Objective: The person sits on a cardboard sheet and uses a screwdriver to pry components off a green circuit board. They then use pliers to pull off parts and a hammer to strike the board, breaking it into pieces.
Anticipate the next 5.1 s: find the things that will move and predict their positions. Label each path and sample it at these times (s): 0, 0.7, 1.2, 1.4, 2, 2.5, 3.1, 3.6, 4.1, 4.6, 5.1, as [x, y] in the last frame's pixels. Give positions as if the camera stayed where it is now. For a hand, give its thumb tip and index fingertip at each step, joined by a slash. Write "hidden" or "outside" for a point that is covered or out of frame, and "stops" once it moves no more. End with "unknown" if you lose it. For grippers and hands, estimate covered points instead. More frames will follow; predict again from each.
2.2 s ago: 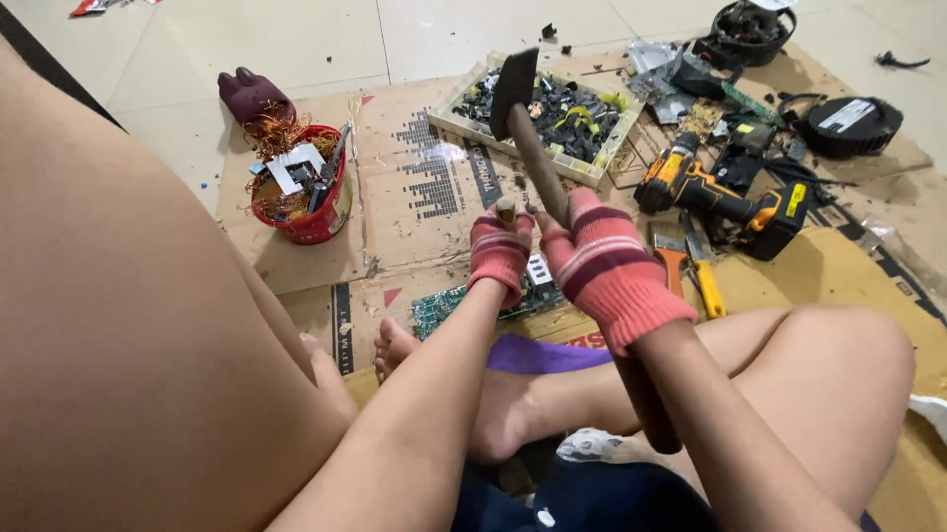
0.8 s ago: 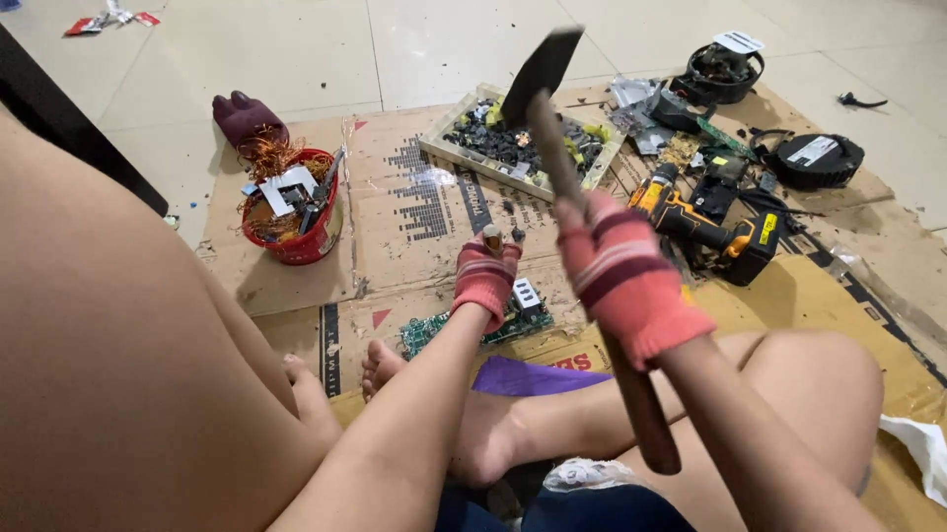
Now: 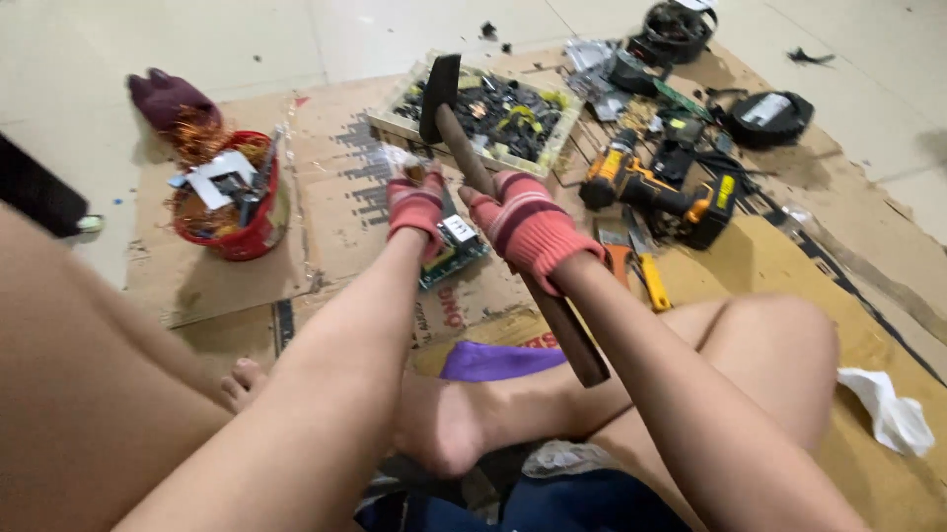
wooden-handled hammer: [481, 180] [456, 107] [459, 195] [474, 79] [467, 201] [487, 171] [509, 59] [485, 184] [500, 144] [487, 187] [529, 171]
screwdriver: [416, 176] [413, 175] [421, 187] [424, 181] [431, 182] [432, 180] [432, 191] [435, 198] [433, 200] [427, 202] [435, 200]
left hand: [445, 163]/[425, 173] [442, 179]/[428, 189] [447, 184]/[430, 198] [444, 183]/[428, 196] [448, 186]/[435, 203] [451, 188]/[439, 202] [448, 195]/[439, 205] [452, 193]/[445, 203] [453, 199]/[443, 207] [447, 195]/[440, 202] [453, 204]/[441, 205]
right hand: [471, 192]/[492, 205] [420, 135]/[452, 147] [426, 176]/[461, 181] [445, 166]/[479, 171] [431, 120]/[463, 138] [448, 173]/[475, 181] [461, 90]/[488, 119] [462, 217]/[491, 217] [474, 153]/[491, 176] [468, 203]/[492, 216] [528, 182]/[538, 196]

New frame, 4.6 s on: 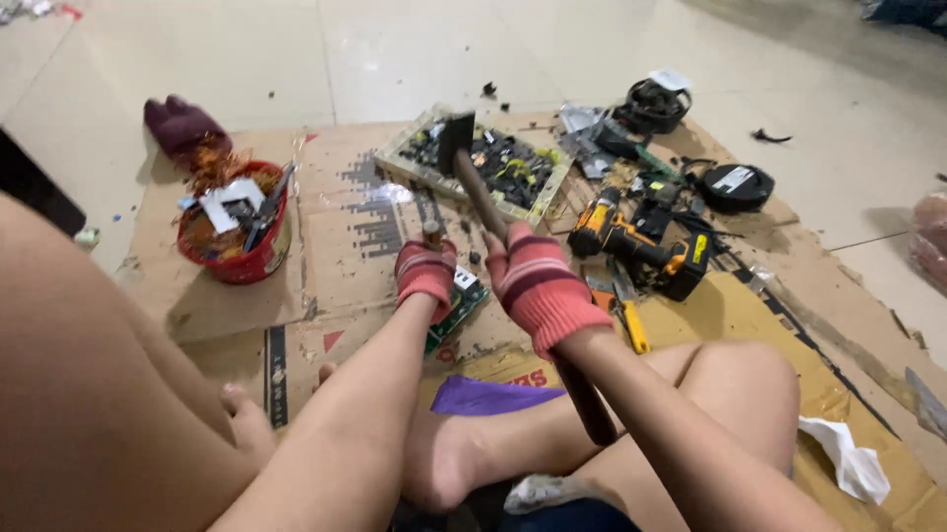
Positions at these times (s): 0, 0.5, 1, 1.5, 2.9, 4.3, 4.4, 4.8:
wooden-handled hammer: [496, 228] [534, 216] [515, 223] [509, 174] stops
screwdriver: [432, 236] [441, 235] [440, 244] [423, 238] [412, 262] [481, 268] [479, 265] [471, 250]
green circuit board: [450, 307] [450, 307] [450, 307] [416, 258] [436, 258] [440, 269] stops
left hand: [453, 232]/[445, 238] [460, 241]/[447, 240] [407, 285]/[375, 268] [401, 277]/[370, 269] [429, 289]/[385, 270] [442, 255]/[418, 252] [444, 257]/[421, 257] [455, 265]/[428, 253]
right hand: [482, 242]/[501, 255] [536, 227]/[543, 240] [509, 227]/[525, 220] [403, 194]/[404, 222] [396, 215]/[393, 222] [470, 252]/[477, 248] [462, 243]/[472, 239] [449, 204]/[455, 227]

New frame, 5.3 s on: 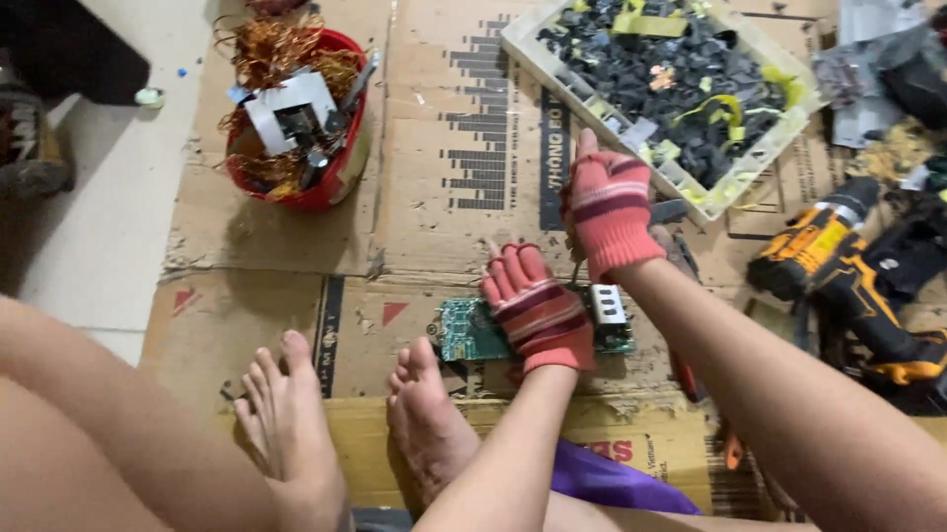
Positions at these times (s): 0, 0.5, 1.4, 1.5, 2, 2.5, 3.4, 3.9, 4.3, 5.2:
screwdriver: [576, 248] [584, 263] [570, 254] [575, 251] [559, 251] [554, 245] [558, 239] [560, 233] [561, 240] [567, 249]
left hand: [551, 277]/[532, 252] [570, 304]/[561, 265] [566, 301]/[559, 269] [561, 296]/[559, 269] [559, 292]/[553, 271] [561, 293]/[555, 275] [560, 287]/[550, 271] [564, 285]/[551, 271] [565, 290]/[557, 274] [587, 284]/[544, 269]
right hand: [581, 135]/[561, 177] [577, 164]/[555, 174] [573, 143]/[554, 157] [561, 143]/[544, 163] [532, 161]/[522, 169] [563, 180]/[559, 177] [542, 154]/[545, 165] [553, 185]/[557, 169] [541, 174]/[552, 158] [551, 140]/[579, 139]

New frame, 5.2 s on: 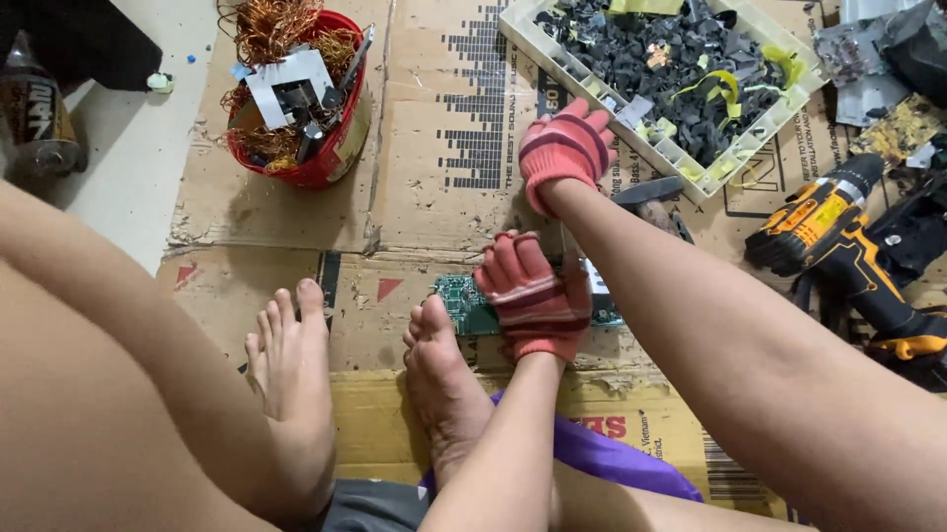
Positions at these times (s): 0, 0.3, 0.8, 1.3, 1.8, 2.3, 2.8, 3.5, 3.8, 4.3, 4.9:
screwdriver: [561, 229] [550, 234] [552, 222] [562, 223] [582, 214] [628, 262] [641, 293] [616, 276] [621, 306] [611, 301] [600, 296]
green circuit board: [527, 301] [519, 307] [524, 301] [526, 298] [531, 295] [526, 302] [529, 295] [531, 306] [536, 260] [531, 265] [528, 262]
left hand: [574, 253]/[532, 239] [574, 261]/[532, 243] [573, 279]/[539, 240] [566, 266]/[542, 243] [570, 253]/[549, 237] [565, 259]/[551, 246] [556, 279]/[553, 257] [491, 236]/[488, 225] [429, 215]/[413, 204] [528, 233]/[481, 209] [519, 222]/[472, 203]
right hand: [542, 118]/[571, 118] [547, 120]/[570, 103] [534, 126]/[554, 129] [518, 150]/[548, 161] [549, 156]/[577, 173] [613, 241]/[636, 259] [627, 312]/[641, 288] [618, 291]/[642, 286] [608, 301]/[633, 321] [558, 281]/[579, 303] [600, 295]/[620, 309]

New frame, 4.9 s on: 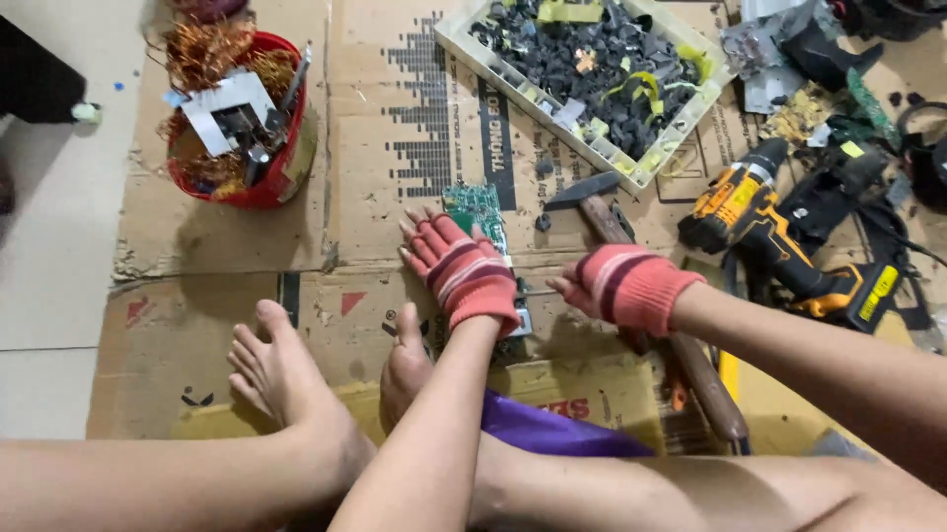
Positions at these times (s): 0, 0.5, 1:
screwdriver: [559, 287] [572, 300] [523, 307]
green circuit board: [490, 262] [512, 249] [477, 252]
left hand: [478, 224]/[431, 209] [518, 204]/[480, 186] [431, 234]/[409, 240]
right hand: [559, 286]/[579, 297] [569, 303]/[586, 310] [523, 310]/[558, 325]

